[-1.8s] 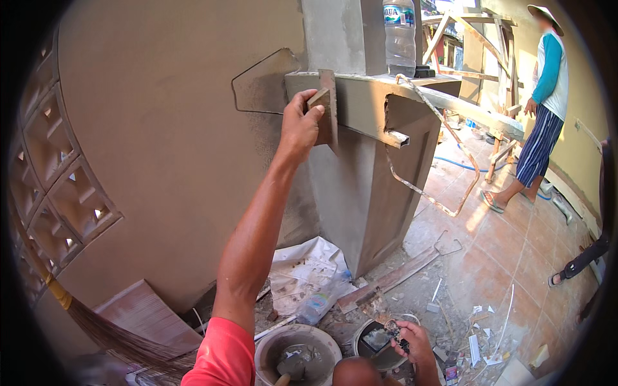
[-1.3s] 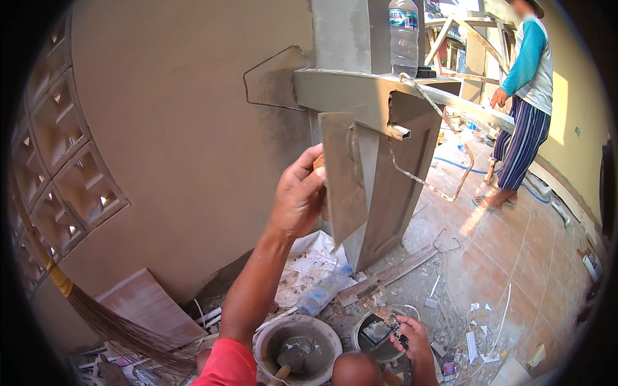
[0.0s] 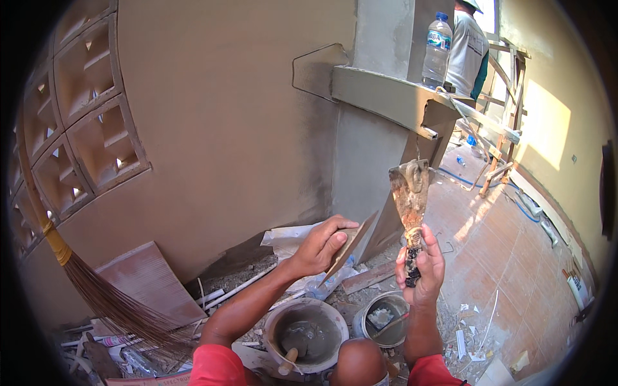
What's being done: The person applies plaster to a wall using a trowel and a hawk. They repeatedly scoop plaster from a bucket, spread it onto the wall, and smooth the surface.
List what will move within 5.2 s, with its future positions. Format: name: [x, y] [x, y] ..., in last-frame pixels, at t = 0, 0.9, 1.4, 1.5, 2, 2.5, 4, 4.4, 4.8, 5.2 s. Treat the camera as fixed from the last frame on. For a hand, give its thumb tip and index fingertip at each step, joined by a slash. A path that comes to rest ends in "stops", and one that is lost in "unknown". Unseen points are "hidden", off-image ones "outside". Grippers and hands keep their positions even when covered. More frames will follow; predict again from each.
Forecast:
rectangular steel plastering trowel: [348, 248] [311, 226] [298, 213] [305, 205] [332, 117] [335, 111] [334, 100] [337, 98] [392, 125] [342, 95]
putty knife with black handle: [411, 212] [356, 196] [380, 247] [394, 250] [410, 287] [398, 267] [398, 273] [400, 272] [394, 273] [399, 275]
left hand: [343, 233]/[353, 223] [302, 211]/[321, 208] [288, 202]/[305, 194] [293, 196]/[308, 186] [329, 113]/[329, 100] [333, 104]/[331, 92] [333, 97]/[329, 88] [335, 93]/[331, 85] [385, 122]/[385, 105] [342, 93]/[341, 82]
right hand: [422, 254]/[417, 229] [365, 232]/[367, 208] [392, 275]/[392, 256] [400, 281]/[403, 262] [408, 300]/[413, 285] [403, 295]/[406, 281] [403, 300]/[405, 287] [405, 300]/[407, 287] [401, 297]/[403, 285] [405, 301]/[407, 288]

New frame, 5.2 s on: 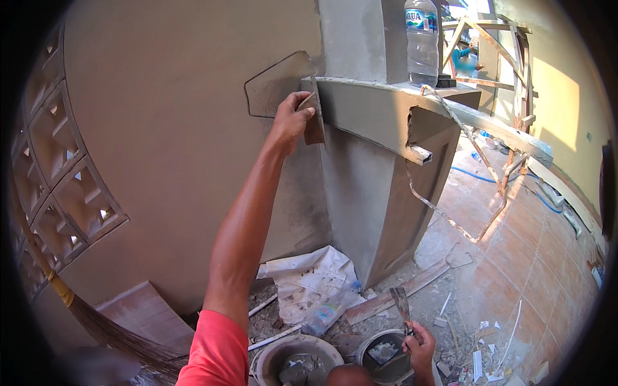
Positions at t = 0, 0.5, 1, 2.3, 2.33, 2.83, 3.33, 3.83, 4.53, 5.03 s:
rectangular steel plastering trowel: [315, 113] [401, 147] [317, 110] [312, 267] [314, 271] [318, 306] [289, 273] [281, 278] [297, 274] [308, 274]
putty knife with black handle: [403, 309] [397, 309] [407, 312] [365, 315] [365, 312] [360, 296] [357, 174] [331, 89] stops
left hand: [313, 110]/[312, 96] [391, 148]/[389, 123] [315, 105]/[314, 92] [296, 272]/[307, 239] [298, 276]/[308, 242] [308, 307]/[331, 286] [281, 268]/[294, 250] [275, 273]/[289, 257] [288, 276]/[303, 261] [297, 275]/[312, 263]
right hand: [408, 337]/[412, 323] [404, 337]/[408, 322] [412, 341]/[415, 327] [390, 348]/[387, 320] [389, 347]/[386, 319] [374, 338]/[376, 302] [378, 213]/[377, 182] [351, 96]/[352, 83] [348, 57]/[338, 71] [342, 63]/[336, 75]

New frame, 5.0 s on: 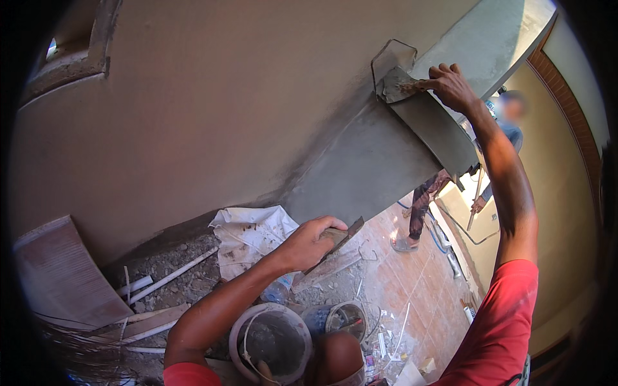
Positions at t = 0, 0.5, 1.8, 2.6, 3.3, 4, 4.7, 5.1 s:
rectangular steel plastering trowel: [340, 241] [341, 238] [342, 242] [351, 247] [358, 253] [368, 259] [358, 250] [361, 251]
putty knife with black handle: [406, 88] [423, 81] [406, 80] [416, 84] [418, 87] [405, 101] [436, 140] [411, 92]
left hand: [330, 241]/[342, 230] [330, 242]/[342, 230] [325, 246]/[340, 233] [334, 250]/[346, 238] [340, 255]/[355, 242] [351, 259]/[365, 247] [341, 251]/[356, 239] unknown
right hand: [435, 86]/[421, 86] [458, 78]/[438, 77] [436, 66]/[418, 71] [451, 73]/[430, 72] [444, 111]/[428, 94] [419, 122]/[413, 106] [449, 172]/[443, 150] [436, 115]/[422, 97]

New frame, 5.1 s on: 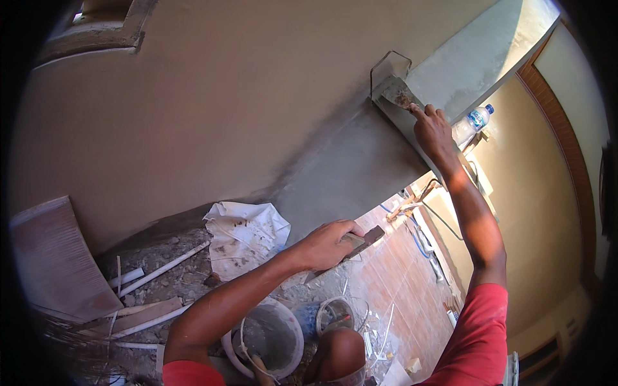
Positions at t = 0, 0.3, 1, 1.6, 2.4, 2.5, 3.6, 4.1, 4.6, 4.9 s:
rectangular steel plastering trowel: [355, 243] [357, 244] [358, 246] [333, 238] [341, 251] [337, 252] [291, 244] [307, 263] [325, 265] [322, 267]
putty knife with black handle: [404, 98] [401, 94] [396, 107] [428, 171] [373, 240] [370, 251] [326, 330] [271, 337] [263, 344] [263, 347]
right hand: [425, 121]/[413, 104] [419, 116]/[410, 101] [413, 130]/[404, 114] [446, 202]/[443, 181] [376, 273]/[383, 255] [376, 281]/[382, 264] [347, 341]/[340, 327] [283, 334]/[280, 337] [275, 334]/[272, 338] [279, 333]/[272, 338]

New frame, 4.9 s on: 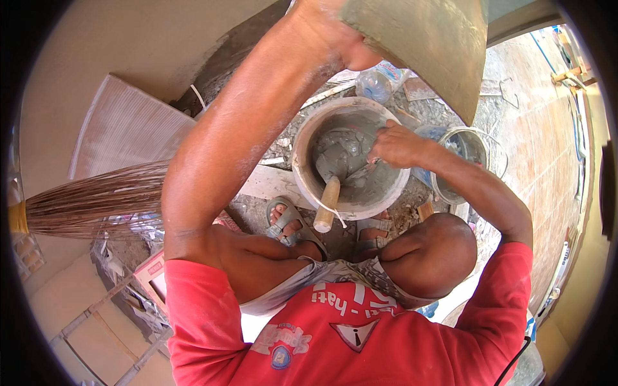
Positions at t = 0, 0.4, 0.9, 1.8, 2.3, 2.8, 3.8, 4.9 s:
rectangular steel plastering trowel: [425, 41] [407, 22] [410, 23] [430, 26] hidden hidden hidden [444, 20]
putty knife with black handle: [361, 172] [381, 173] [515, 71] [501, 147] [528, 150] [501, 130] [490, 120] [454, 170]
left hand: outside outside outside outside/[450, 3] unknown
right hand: [387, 158]/[377, 163] [414, 164]/[396, 153] [507, 109]/[512, 84] [489, 142]/[503, 131] [509, 175]/[518, 167] [488, 160]/[496, 148] [486, 155]/[490, 138] [469, 195]/[468, 182]

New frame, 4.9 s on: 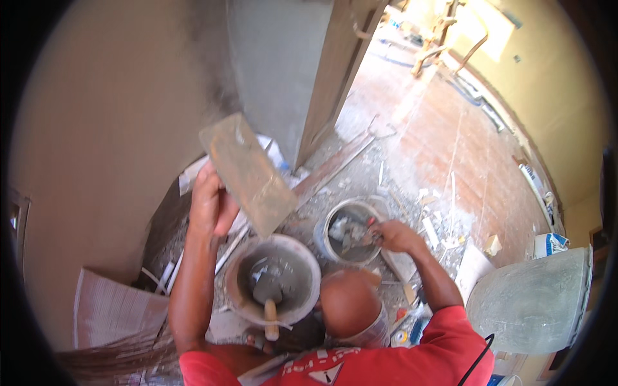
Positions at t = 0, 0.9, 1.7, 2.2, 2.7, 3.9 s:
rectangular steel plastering trowel: [248, 174] [307, 192] [408, 96] outside outside outside
left hand: [230, 177]/[237, 149] [277, 208]/[284, 146] [85, 126]/[62, 94] unknown
right hand: [380, 242]/[373, 234] [349, 191]/[310, 177] [442, 131]/[405, 101] unknown

